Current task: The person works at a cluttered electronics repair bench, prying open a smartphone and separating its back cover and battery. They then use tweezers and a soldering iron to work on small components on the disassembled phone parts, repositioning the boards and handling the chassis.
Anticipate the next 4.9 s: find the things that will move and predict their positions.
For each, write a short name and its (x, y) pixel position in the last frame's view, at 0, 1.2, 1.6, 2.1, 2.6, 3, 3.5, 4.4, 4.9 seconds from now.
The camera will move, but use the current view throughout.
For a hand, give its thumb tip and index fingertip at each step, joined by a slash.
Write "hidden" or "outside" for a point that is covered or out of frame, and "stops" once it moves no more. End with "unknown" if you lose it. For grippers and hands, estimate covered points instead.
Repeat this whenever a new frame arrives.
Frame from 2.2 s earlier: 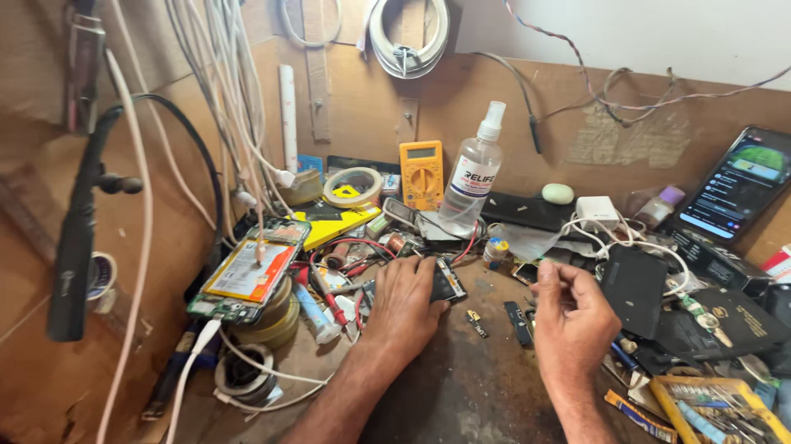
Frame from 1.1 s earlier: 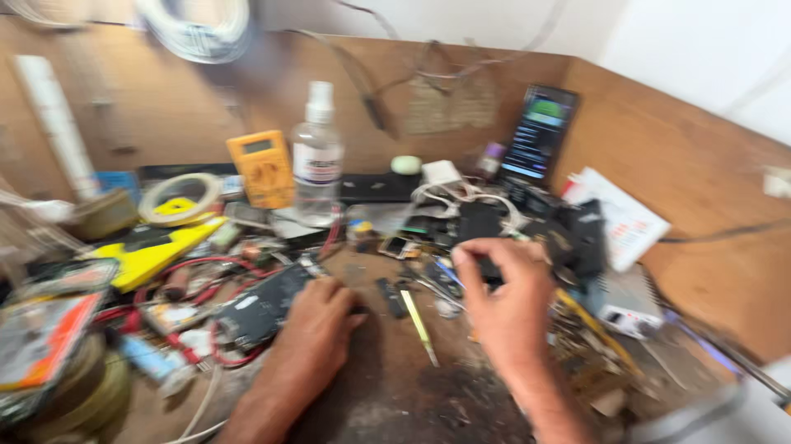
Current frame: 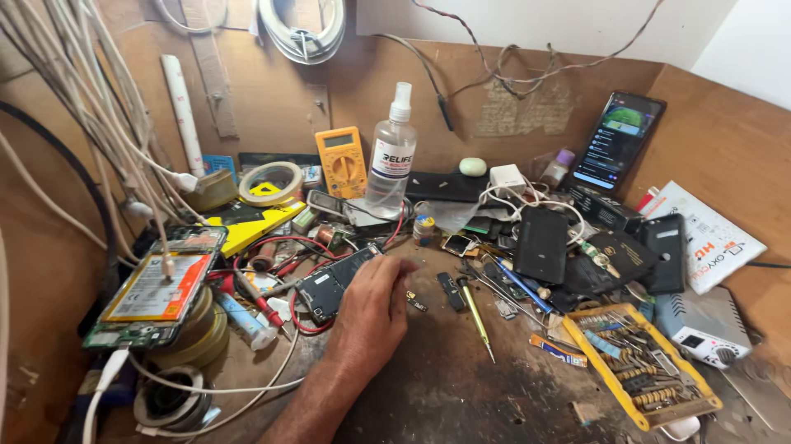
purple soldering iron: hidden (533, 269) (526, 248) (455, 246) (473, 242) (475, 266) (491, 235) (485, 246) (482, 246)
small circuit board: (415, 302) (415, 302) (415, 281) (414, 259) (413, 269) (408, 261) (429, 229) (420, 239) (421, 234)
small black plastic cover strip: (451, 291) (451, 291) (451, 291) (448, 261) (454, 259) (460, 247) stops
left hand: (401, 281)/(409, 267) (533, 269)/(545, 285) (419, 276)/(438, 248) (406, 269)/(403, 257) (408, 274)/(406, 268) (404, 268)/(399, 261) (424, 267)/(426, 251) (432, 276)/(420, 256) (433, 271)/(422, 251)
right hand: (715, 353)/(739, 342) (576, 244)/(539, 226) (543, 232)/(508, 233) (443, 256)/(439, 237) (457, 246)/(459, 230) (457, 265)/(454, 256) (471, 234)/(468, 228) (464, 246)/(461, 241) (462, 249)/(460, 245)

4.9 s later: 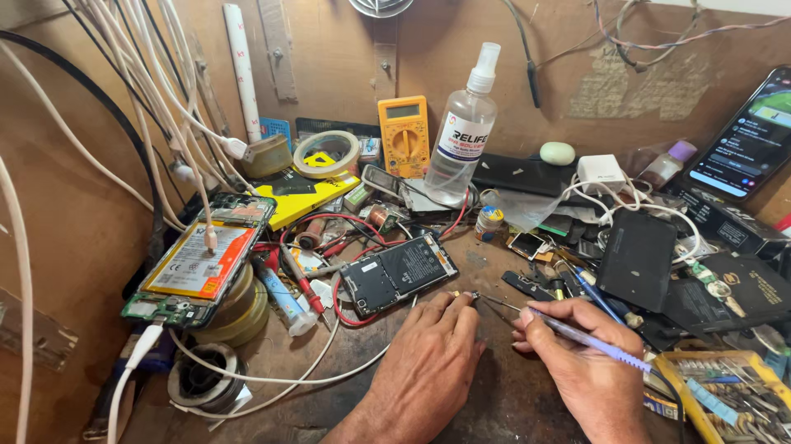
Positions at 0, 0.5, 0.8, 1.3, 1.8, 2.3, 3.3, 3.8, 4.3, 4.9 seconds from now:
purple soldering iron: (566, 331) (560, 337) (553, 332) (557, 335) (554, 336) (555, 337) (553, 338) stops
left hand: (480, 350)/(467, 315) (468, 355)/(463, 328) (464, 351)/(457, 327) (462, 356)/(460, 329) (463, 357)/(460, 328) (462, 357)/(459, 329) stops
right hand: (530, 318)/(527, 309) (520, 325)/(519, 316) (516, 321)/(515, 312) (517, 324)/(517, 316) (514, 326)/(514, 319) stops

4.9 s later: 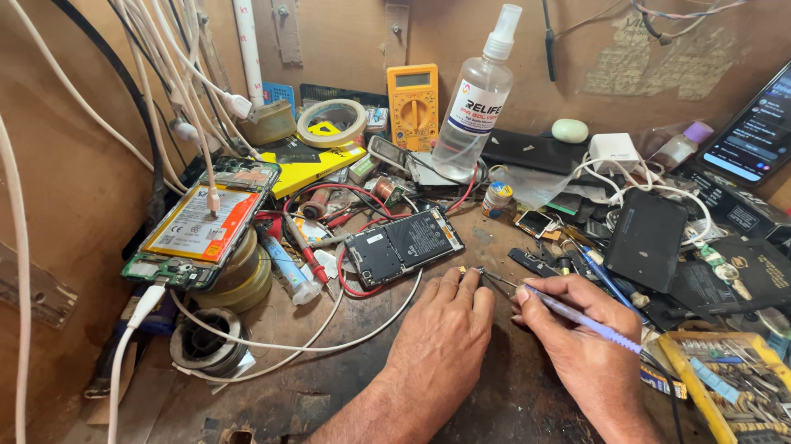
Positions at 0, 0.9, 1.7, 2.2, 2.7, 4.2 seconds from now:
purple soldering iron: (564, 310) (565, 311) (565, 312) (566, 312) (571, 316) (605, 306)
right hand: (524, 297)/(525, 288) (524, 299)/(525, 290) (526, 299)/(525, 291) (528, 300)/(527, 291) (529, 303)/(529, 295) (562, 291)/(563, 271)

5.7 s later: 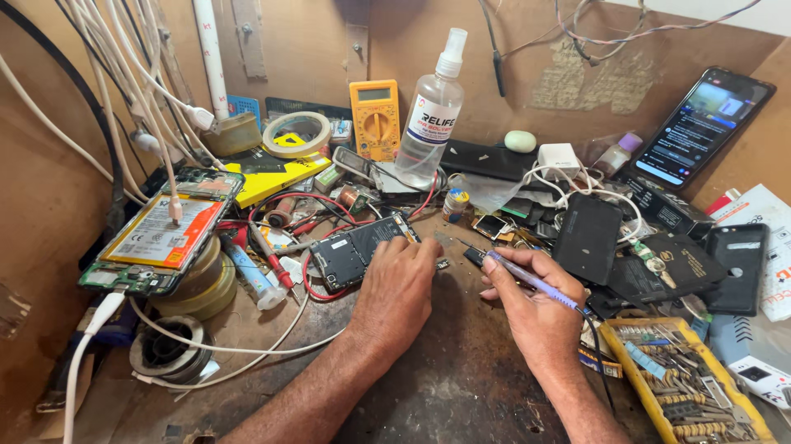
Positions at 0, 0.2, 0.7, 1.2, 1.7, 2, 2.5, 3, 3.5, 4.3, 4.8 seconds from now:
purple soldering iron: (525, 275) (522, 277) (517, 277) (514, 275) (513, 276) (509, 278) (498, 276) (484, 270) (480, 270) (485, 279) (485, 278)
small circuit board: (442, 263) (442, 263) (442, 263) (442, 263) (442, 263) (442, 263) (442, 263) (424, 250) stops
left hand: (418, 279)/(434, 256) (414, 276)/(429, 254) (415, 272)/(424, 251) (413, 270)/(422, 251) (412, 271)/(421, 251) (409, 274)/(419, 250) (409, 260)/(410, 229) (402, 251)/(400, 219) (398, 252)/(400, 220) (403, 257)/(404, 227) (404, 257)/(403, 227)
right hand: (491, 264)/(494, 251) (488, 265)/(492, 252) (484, 263)/(487, 252) (482, 262)/(485, 251) (482, 263)/(483, 253) (477, 265)/(480, 254) (466, 264)/(471, 259) (454, 262)/(460, 255) (450, 262)/(456, 254) (455, 270)/(461, 262) (455, 267)/(461, 260)

